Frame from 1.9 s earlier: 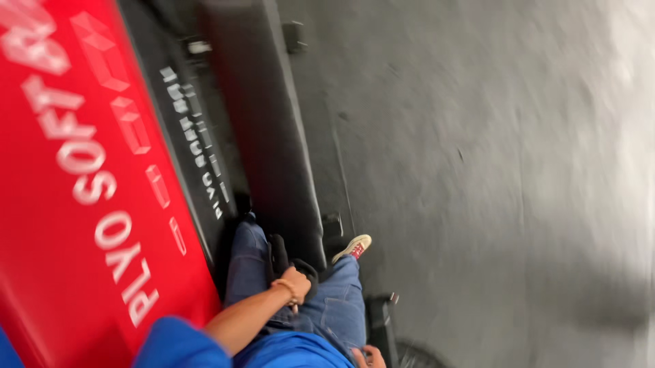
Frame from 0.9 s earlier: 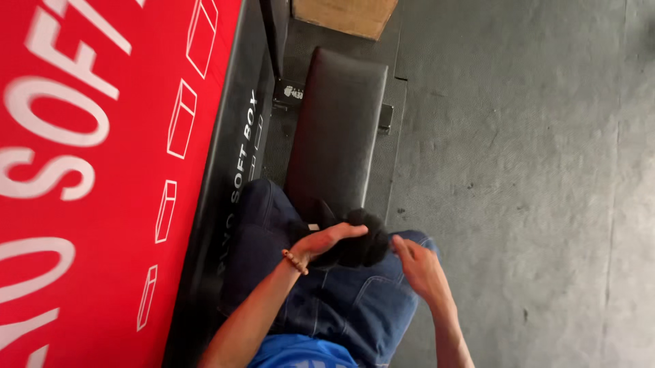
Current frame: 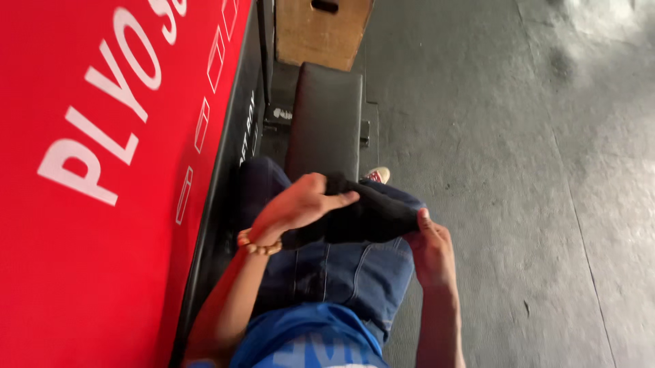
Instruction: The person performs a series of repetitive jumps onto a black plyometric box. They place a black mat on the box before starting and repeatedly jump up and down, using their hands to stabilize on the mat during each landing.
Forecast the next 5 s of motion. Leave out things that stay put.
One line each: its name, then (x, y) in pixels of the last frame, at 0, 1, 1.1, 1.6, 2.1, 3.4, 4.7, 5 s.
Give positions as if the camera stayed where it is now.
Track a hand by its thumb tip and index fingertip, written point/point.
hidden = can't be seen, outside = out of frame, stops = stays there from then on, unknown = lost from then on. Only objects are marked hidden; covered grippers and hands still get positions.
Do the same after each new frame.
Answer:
black towel: (358, 215) (381, 157) (372, 149) (358, 121) (329, 165) (325, 151) (337, 92) (330, 125)
left hand: (365, 196)/(341, 203) (316, 134)/(317, 135) (312, 119)/(303, 121) (297, 115)/(292, 120) (295, 123)/(280, 114) (325, 137)/(317, 120) (342, 82)/(333, 73) (331, 127)/(324, 107)
right hand: (422, 209)/(398, 215) (502, 155)/(496, 162) (493, 143)/(486, 141) (459, 159)/(451, 162) (379, 147)/(388, 148) (331, 141)/(340, 125) (346, 82)/(350, 75) (336, 127)/(342, 114)

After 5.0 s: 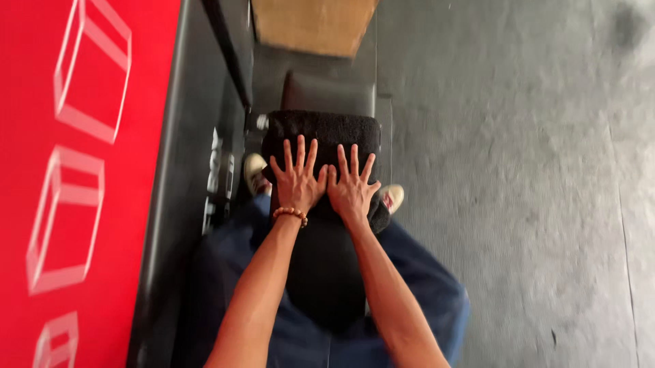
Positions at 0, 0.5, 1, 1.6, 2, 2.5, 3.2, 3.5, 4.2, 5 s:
black towel: (324, 166) (318, 256) (326, 107) (320, 156) (316, 253) (315, 262) (313, 273) (314, 274) (337, 106) (316, 277)
left hand: (327, 169)/(316, 141) (317, 253)/(304, 226) (328, 104)/(318, 80) (322, 154)/(310, 129) (324, 249)/(307, 219) (315, 249)/(307, 230) (317, 266)/(306, 246) (317, 273)/(307, 248) (339, 84)/(323, 85) (317, 276)/(308, 246)
right hand: (332, 171)/(341, 148) (320, 275)/(330, 247) (333, 115)/(343, 94) (328, 164)/(339, 143) (326, 264)/(338, 239) (325, 277)/(338, 250) (325, 284)/(336, 256) (326, 286)/(336, 257) (347, 92)/(356, 82) (325, 293)/(338, 264)

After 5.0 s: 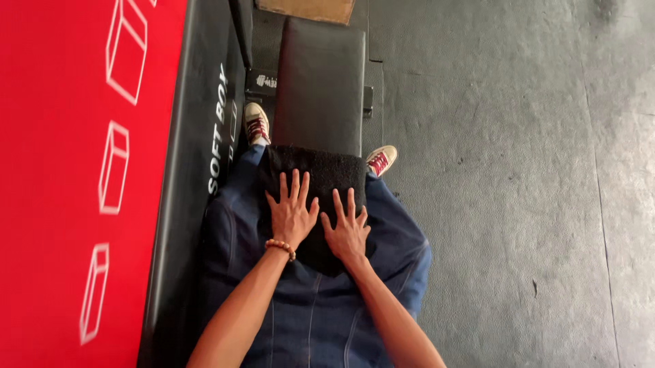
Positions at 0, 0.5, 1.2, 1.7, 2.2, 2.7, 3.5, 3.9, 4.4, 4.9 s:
black towel: (315, 201) (326, 46) (321, 115) (314, 218) (327, 52) (321, 68) (311, 215) (316, 149) (323, 71) (324, 66)
left hand: (316, 200)/(308, 172) (329, 40)/(317, 28) (315, 109)/(304, 85) (307, 218)/(291, 193) (330, 47)/(316, 27) (323, 70)/(310, 43) (310, 218)/(294, 193) (316, 149)/(298, 122) (315, 51)/(288, 34) (308, 49)/(281, 55)
right hand: (324, 215)/(335, 190) (335, 46)/(344, 37) (333, 113)/(343, 95) (318, 226)/(330, 201) (336, 49)/(349, 35) (333, 72)/(346, 54) (316, 236)/(328, 210) (324, 164)/(334, 140) (328, 66)/(361, 55) (339, 53)/(370, 58)

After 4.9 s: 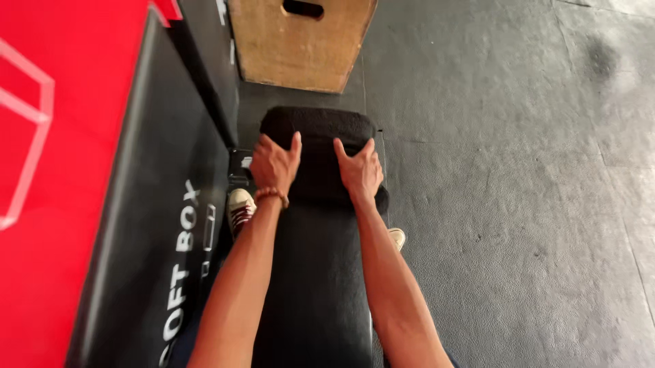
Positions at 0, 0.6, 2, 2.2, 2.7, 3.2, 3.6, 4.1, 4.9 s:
black towel: (318, 155) (308, 321) (311, 240) (309, 312) (304, 328) (313, 157) (312, 186) (313, 341) (313, 177)
left hand: (299, 139)/(268, 145) (288, 299)/(249, 307) (284, 217)/(257, 229) (280, 288)/(247, 299) (274, 304)/(242, 312) (286, 133)/(264, 144) (288, 164)/(262, 172) (283, 319)/(245, 321) (285, 150)/(262, 156)
right hand: (335, 143)/(371, 143) (331, 304)/(373, 292) (338, 222)/(368, 211) (338, 292)/(369, 277) (341, 312)/(368, 296) (344, 146)/(368, 138) (345, 176)/(369, 167) (348, 332)/(374, 317) (350, 167)/(368, 159)

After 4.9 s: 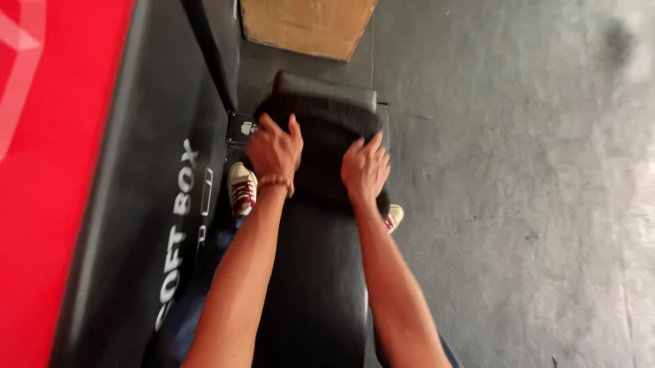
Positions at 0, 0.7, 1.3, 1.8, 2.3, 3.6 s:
black towel: (320, 150) (330, 111) (331, 105) (323, 144) (306, 321) (338, 121)
left hand: (292, 119)/(266, 124) (323, 83)/(316, 82) (320, 69)/(307, 82) (306, 122)/(290, 100) (278, 302)/(239, 287) (340, 91)/(316, 67)
right hand: (361, 142)/(381, 135) (347, 84)/(350, 95) (344, 77)/(359, 95) (340, 136)/(357, 113) (339, 320)/(368, 299) (356, 114)/(373, 95)

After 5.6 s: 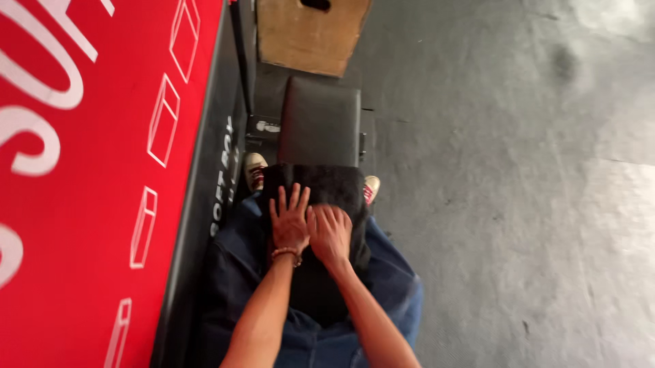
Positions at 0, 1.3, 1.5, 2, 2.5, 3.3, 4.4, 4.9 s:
black towel: (317, 215) (316, 171) (311, 225) (307, 214) (313, 108) (309, 237) (312, 104) (309, 195)
left hand: (307, 210)/(308, 187) (316, 169)/(309, 146) (310, 223)/(306, 198) (309, 213)/(304, 187) (316, 103)/(310, 82) (303, 235)/(298, 210) (311, 92)/(302, 76) (303, 189)/(295, 165)
right hand: (300, 227)/(299, 212) (321, 183)/(329, 163) (317, 240)/(327, 217) (313, 222)/(325, 197) (321, 112)/(330, 93) (309, 246)/(323, 221) (317, 98)/(327, 84) (308, 196)/(321, 174)

